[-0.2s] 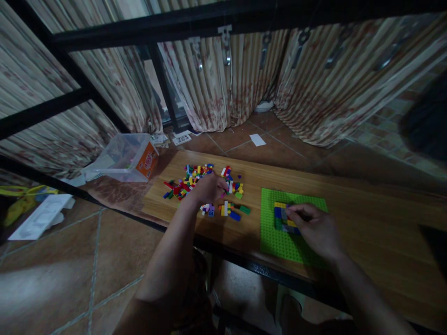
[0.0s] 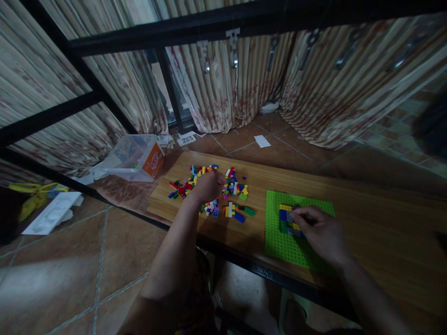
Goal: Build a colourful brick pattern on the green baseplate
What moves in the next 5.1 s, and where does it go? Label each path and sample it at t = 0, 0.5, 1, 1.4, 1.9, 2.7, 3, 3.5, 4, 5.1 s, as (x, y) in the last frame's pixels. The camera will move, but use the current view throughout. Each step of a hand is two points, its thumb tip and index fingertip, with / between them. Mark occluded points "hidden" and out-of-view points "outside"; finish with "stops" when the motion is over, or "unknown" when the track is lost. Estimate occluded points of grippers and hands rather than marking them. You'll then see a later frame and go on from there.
small lilac brick: hidden hidden hidden hidden hidden (260, 214) (273, 215) (283, 209) (254, 215) hidden
small purple brick: hidden hidden hidden hidden hidden hidden hidden (261, 196) (231, 177) hidden
left hand: (219, 186)/(225, 187) (213, 205)/(221, 204) (213, 211)/(221, 211) (216, 201)/(220, 203) (214, 205)/(219, 202) (265, 218)/(261, 219) (278, 211)/(272, 215) (264, 192)/(262, 192) (228, 178)/(233, 174) (222, 201)/(229, 201)
right hand: (293, 214)/(292, 216) (292, 215)/(292, 217) (300, 216)/(299, 219) (308, 214)/(305, 217) (303, 215)/(301, 218) (269, 221)/(264, 210) (276, 219)/(269, 215) (284, 211)/(278, 209) (255, 217)/(251, 216) (227, 190)/(225, 192)

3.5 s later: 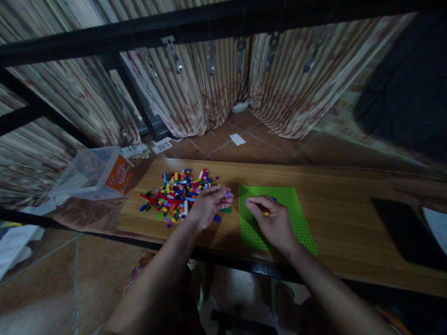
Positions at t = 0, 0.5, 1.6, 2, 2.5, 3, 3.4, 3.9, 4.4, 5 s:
small lilac brick: (249, 203) (227, 213) hidden hidden hidden hidden hidden hidden hidden hidden
small purple brick: (228, 195) (198, 181) hidden hidden hidden hidden hidden hidden hidden hidden
small orange brick: hidden hidden hidden hidden hidden (189, 183) (191, 183) (192, 187) (194, 191) (195, 198)
left hand: (230, 190)/(230, 191) (195, 182)/(200, 177) (195, 206)/(203, 204) (222, 235)/(215, 235) (223, 248)/(216, 243) (189, 193)/(195, 200) (186, 180)/(193, 188) (188, 190)/(194, 187) (192, 194)/(201, 191) (191, 204)/(195, 200)
right hand: (249, 205)/(245, 204) (227, 215)/(224, 215) (199, 194)/(198, 195) (184, 185)/(183, 184) (180, 190)/(175, 192) (186, 187)/(187, 182) (190, 188)/(189, 181) (203, 197)/(202, 197) (193, 190)/(195, 191) (205, 195)/(201, 198)

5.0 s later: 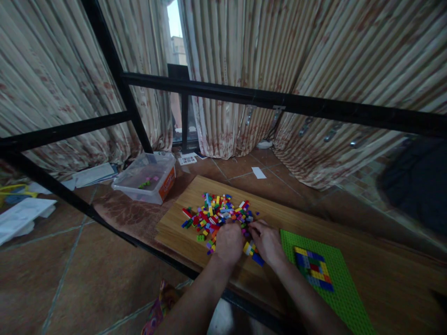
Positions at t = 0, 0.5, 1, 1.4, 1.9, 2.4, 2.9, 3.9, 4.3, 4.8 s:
small blue square brick: (236, 254) (236, 254) (246, 255) (318, 270) (340, 257) (321, 267) (321, 264) (315, 260) stops
left hand: (238, 235)/(240, 231) (220, 220)/(224, 215) (229, 214)/(230, 213) (269, 236)/(270, 236) (299, 255)/(301, 256) (329, 263)/(318, 272) (323, 261)/(318, 271) (302, 263)/(305, 265) (304, 269)/(309, 272) (305, 273)/(309, 276)
right hand: (252, 229)/(245, 230) (248, 243)/(243, 243) (244, 260)/(239, 257) (325, 264)/(316, 255) (345, 257)/(336, 255) (328, 268)/(321, 263) (326, 268)/(319, 263) (319, 268)/(313, 262) stops

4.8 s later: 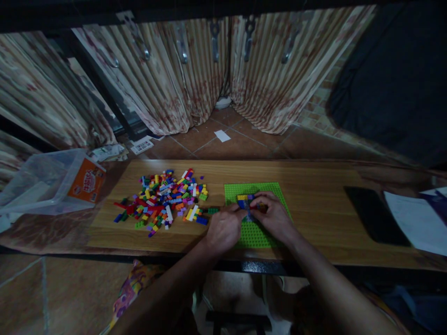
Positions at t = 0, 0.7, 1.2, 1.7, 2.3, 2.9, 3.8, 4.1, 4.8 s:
left hand: (240, 219)/(247, 219) (244, 222)/(245, 222) (236, 218)/(243, 214) (237, 220)/(244, 215) (242, 221)/(245, 216) (229, 215)/(239, 204) (247, 221)/(251, 207) (248, 221)/(252, 209) (190, 196)/(198, 195)
right hand: (252, 210)/(250, 208) (252, 210)/(249, 203) (262, 198)/(260, 196) (253, 205)/(253, 198) (252, 205)/(252, 195) (264, 192)/(263, 188) (262, 200)/(256, 193) stops

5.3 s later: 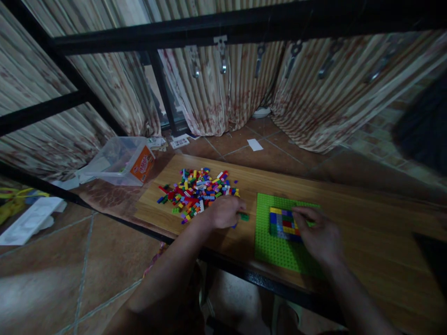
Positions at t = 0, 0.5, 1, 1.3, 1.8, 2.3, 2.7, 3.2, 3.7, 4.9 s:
dark green long brick: (244, 217) (245, 209) (269, 215) (286, 212) (307, 209) (285, 210) stops
left hand: (237, 216)/(245, 214) (236, 210)/(240, 211) (258, 216)/(264, 216) (250, 212)/(255, 212) (232, 208)/(239, 210) (261, 216)/(267, 208) (270, 220)/(273, 203) (271, 220)/(271, 201) (266, 221)/(279, 208) (263, 222)/(279, 209)
right hand: (296, 214)/(292, 211) (300, 213)/(297, 218) (269, 222)/(267, 210) (284, 217)/(281, 210) (303, 212)/(300, 205) (285, 213)/(282, 208) (288, 211)/(283, 204) (287, 212)/(280, 206) stops

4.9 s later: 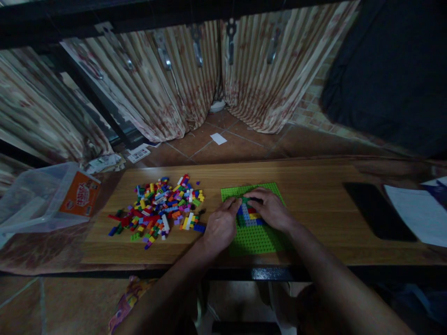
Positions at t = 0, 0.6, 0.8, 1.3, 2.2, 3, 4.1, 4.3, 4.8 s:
dark blue long brick: (200, 227) (200, 227) (200, 227) (200, 227) (200, 227) (202, 230) (218, 214) (221, 216) hidden
left hand: (230, 217)/(242, 200) (231, 214)/(243, 198) (231, 215)/(243, 198) (233, 215)/(242, 200) (236, 215)/(239, 195) (197, 238)/(204, 233) (217, 218)/(219, 217) (221, 222)/(221, 216) (201, 222)/(206, 216)
right hand: (249, 201)/(242, 198) (249, 201)/(241, 199) (250, 201)/(241, 199) (248, 202)/(242, 198) (253, 224)/(249, 199) (252, 219)/(248, 196) stops

